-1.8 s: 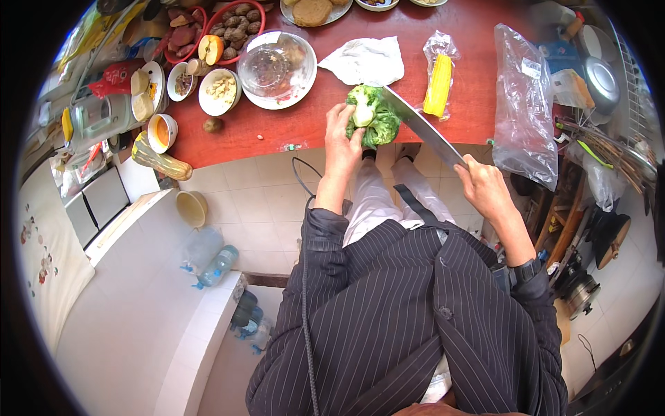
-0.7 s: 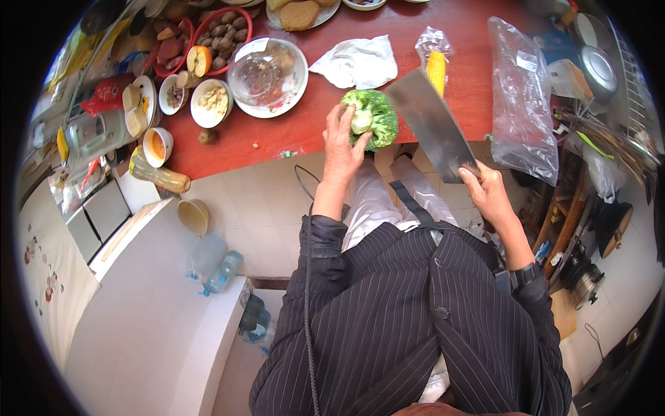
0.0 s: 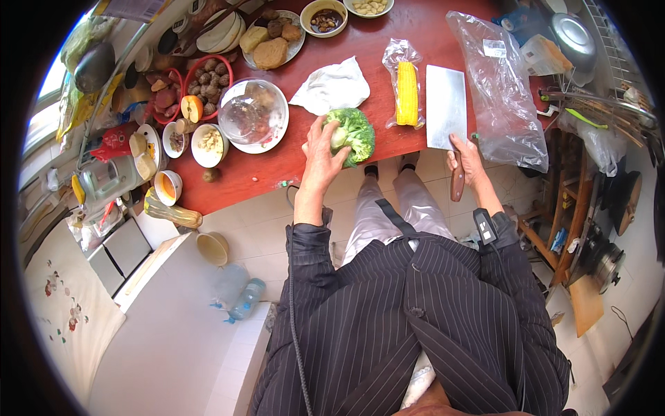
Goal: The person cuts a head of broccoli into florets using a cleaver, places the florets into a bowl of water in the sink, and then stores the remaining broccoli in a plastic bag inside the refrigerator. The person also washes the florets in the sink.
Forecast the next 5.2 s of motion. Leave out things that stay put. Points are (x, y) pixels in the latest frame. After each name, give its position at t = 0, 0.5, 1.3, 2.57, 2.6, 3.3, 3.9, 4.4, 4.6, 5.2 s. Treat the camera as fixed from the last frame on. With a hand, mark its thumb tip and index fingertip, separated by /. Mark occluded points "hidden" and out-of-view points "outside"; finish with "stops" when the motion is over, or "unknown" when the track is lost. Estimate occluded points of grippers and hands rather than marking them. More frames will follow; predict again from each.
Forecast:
head of broccoli: (349, 136) (343, 136) (392, 150) (397, 176) (397, 174) (395, 172) (440, 223) (495, 258) (483, 282) (456, 334)
steel cleaver with wooden handle: (447, 114) (442, 98) (446, 98) (446, 98) (446, 98) (440, 102) (517, 184) (475, 298) (464, 317) (444, 352)
left hand: (348, 151)/(338, 122) (341, 149)/(332, 127) (387, 157)/(374, 143) (360, 164)/(387, 145) (363, 164)/(388, 145) (365, 164)/(383, 147) (422, 222)/(432, 198) (462, 262)/(469, 253) (457, 279)/(462, 272) (443, 327)/(444, 324)
right hand: (451, 135)/(450, 140) (444, 128)/(462, 118) (442, 144)/(435, 129) (433, 141)/(417, 147) (432, 138)/(420, 147) (436, 150)/(440, 145) (510, 245)/(519, 244) (494, 317)/(499, 318) (470, 335)/(477, 337) (433, 365)/(441, 365)

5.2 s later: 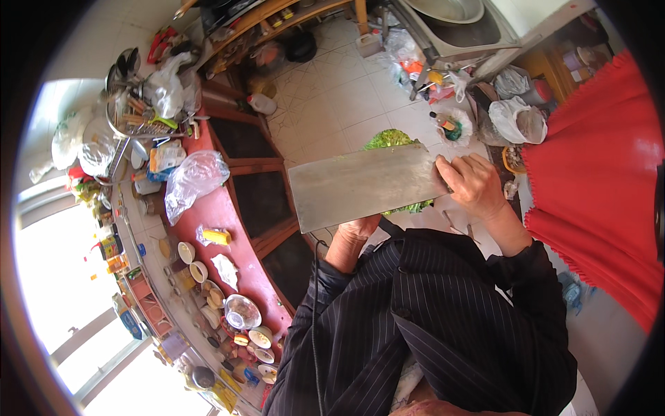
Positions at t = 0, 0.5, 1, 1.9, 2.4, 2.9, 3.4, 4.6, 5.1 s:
head of broccoli: (392, 140) (487, 182) (506, 158) (428, 143) (424, 136) (310, 195) (241, 272) (215, 190) (259, 86)
steel cleaver with wooden handle: (367, 186) (492, 152) (532, 124) (527, 130) (511, 117) (387, 126) (225, 205) (211, 210) (211, 210)
left hand: (353, 185)/(369, 171) (462, 156)/(467, 150) (497, 155)/(488, 136) (407, 146)/(411, 130) (400, 142)/(407, 121) (291, 214)/(295, 189) (237, 292)/(236, 272) (210, 207)/(214, 191) (241, 102)/(253, 86)
right hand: (449, 172)/(441, 160) (536, 165)/(536, 152) (549, 169)/(549, 151) (565, 156)/(563, 141) (524, 147)/(525, 131) (414, 138)/(407, 124) (253, 199)/(241, 190) (225, 191)/(213, 162) (292, 67)/(286, 44)

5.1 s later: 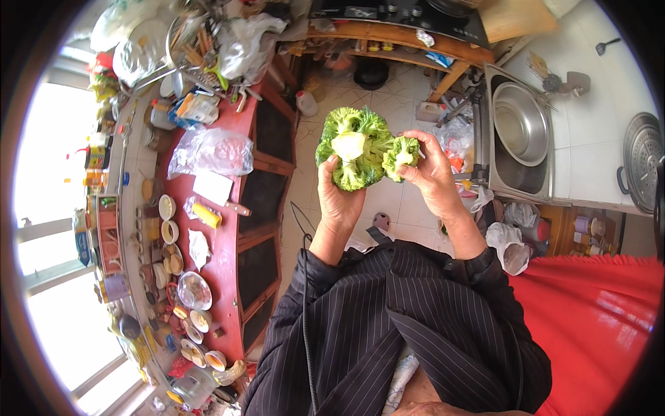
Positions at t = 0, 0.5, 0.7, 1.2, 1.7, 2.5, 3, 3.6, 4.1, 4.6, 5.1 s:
head of broccoli: (353, 148) (418, 97) (442, 98) (485, 107) (510, 110) (540, 127) (546, 136) (554, 153) (562, 141) (558, 131) (553, 126)
broccoli floret: (402, 157) (464, 124) (493, 137) (514, 150) (530, 137) stops
left hand: (332, 158)/(344, 137) (399, 91)/(410, 86) (427, 87)/(435, 87) (476, 95)/(477, 97) (500, 94)/(502, 101) (543, 130)/(529, 107) (541, 136)/(537, 119) (540, 116)/(533, 108) (568, 150)/(553, 121) (562, 141)/(547, 110) (547, 140)/(551, 104)
right hand: (400, 167)/(406, 135) (475, 129)/(467, 114) (502, 138)/(495, 133) (520, 146)/(518, 147) (534, 136)/(530, 129) (544, 136)/(547, 125) (550, 146)/(550, 132) (555, 159)/(556, 154) (555, 149)/(572, 145) (555, 144)/(569, 130) (556, 132)/(562, 124)

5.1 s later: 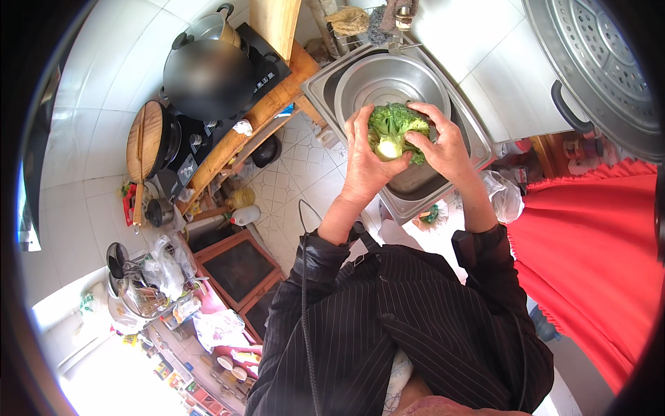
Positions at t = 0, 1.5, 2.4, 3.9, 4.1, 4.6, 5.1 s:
head of broccoli: (398, 132) (384, 124) (382, 118) (377, 124) (377, 128) (372, 134) (370, 134)
left hand: (406, 155)/(371, 105) (388, 148)/(374, 92) (394, 146)/(371, 93) (358, 121)/(364, 108) (367, 126)/(366, 111) (359, 120)/(364, 115) (359, 121)/(362, 116)
right hand: (408, 135)/(411, 108) (404, 136)/(394, 121) (405, 132)/(398, 121) (391, 141)/(389, 121) (393, 146)/(390, 124) (389, 151)/(382, 130) (386, 150)/(381, 132)

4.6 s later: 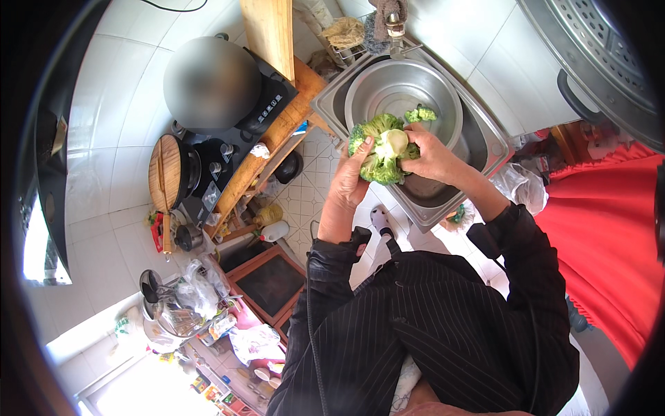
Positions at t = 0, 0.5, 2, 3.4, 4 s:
head of broccoli: (382, 149) (381, 149) (345, 140) (356, 152) (361, 155)
left hand: (368, 138)/(373, 130) (367, 139)/(371, 131) (327, 132)/(336, 126) (347, 154)/(331, 147) (358, 152)/(339, 141)
right hand: (401, 164)/(393, 143) (399, 164)/(392, 145) (424, 135)/(428, 130) (372, 173)/(381, 154) (376, 179)/(370, 156)

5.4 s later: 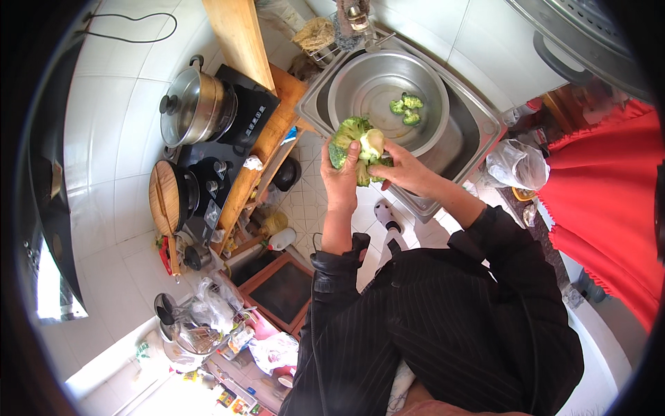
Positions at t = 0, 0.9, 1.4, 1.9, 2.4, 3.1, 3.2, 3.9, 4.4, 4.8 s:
head of broccoli: (359, 150) (367, 153) (363, 158) (350, 157) (346, 172) (340, 176) (340, 177) (338, 182) (334, 191) (327, 201)
broccoli floret: hidden (391, 177) (395, 175) (409, 133) (404, 134) (404, 134) (404, 134) (404, 134) hidden hidden
left hand: (355, 143)/(340, 134) (365, 145)/(355, 134) (367, 157)/(356, 137) (326, 158)/(344, 145) (322, 177)/(340, 160) (314, 184)/(331, 163) (313, 185)/(329, 165) (316, 198)/(324, 170) (335, 215)/(310, 165) (342, 229)/(304, 172)
right hand: (369, 171)/(364, 149) (382, 178)/(373, 164) (393, 189)/(381, 171) (405, 127)/(403, 123) (416, 134)/(416, 135) (432, 170)/(427, 171) (430, 171)/(425, 171) (419, 165)/(414, 160) (402, 158)/(392, 141) (361, 190)/(342, 148)

